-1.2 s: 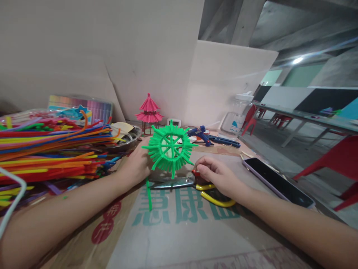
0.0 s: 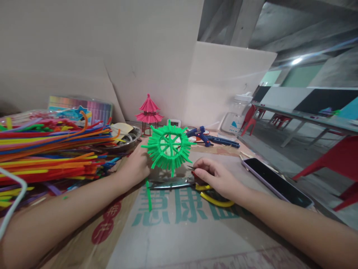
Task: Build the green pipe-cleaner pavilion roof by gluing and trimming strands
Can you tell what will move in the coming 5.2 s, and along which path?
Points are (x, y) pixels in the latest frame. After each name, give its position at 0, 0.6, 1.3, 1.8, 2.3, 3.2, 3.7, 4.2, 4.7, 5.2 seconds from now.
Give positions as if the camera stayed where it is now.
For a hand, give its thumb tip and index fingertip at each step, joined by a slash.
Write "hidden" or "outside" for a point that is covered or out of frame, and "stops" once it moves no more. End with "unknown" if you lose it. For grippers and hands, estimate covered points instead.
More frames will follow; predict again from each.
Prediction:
green pipe-cleaner pavilion: (169, 149) (169, 146) (166, 147) (167, 148) (167, 149) (167, 148) (167, 148) (167, 148) (167, 147) (165, 155)
thin short brown stick: (191, 167) (193, 163) (194, 163) (195, 161) (194, 161) (193, 163) (195, 161) (195, 161) (192, 163) (191, 165)
left hand: (159, 161)/(168, 152) (163, 156)/(163, 147) (159, 148)/(157, 138) (160, 149)/(159, 137) (161, 150)/(160, 138) (161, 150)/(160, 138) (161, 150)/(160, 139) (161, 151)/(160, 139) (159, 150)/(159, 138) (161, 167)/(162, 156)
right hand: (192, 170)/(194, 172) (195, 165)/(196, 168) (196, 166)/(191, 172) (196, 163)/(192, 169) (196, 164)/(192, 170) (195, 165)/(191, 171) (196, 164)/(192, 169) (196, 165)/(192, 169) (193, 167)/(189, 171) (192, 170)/(190, 175)

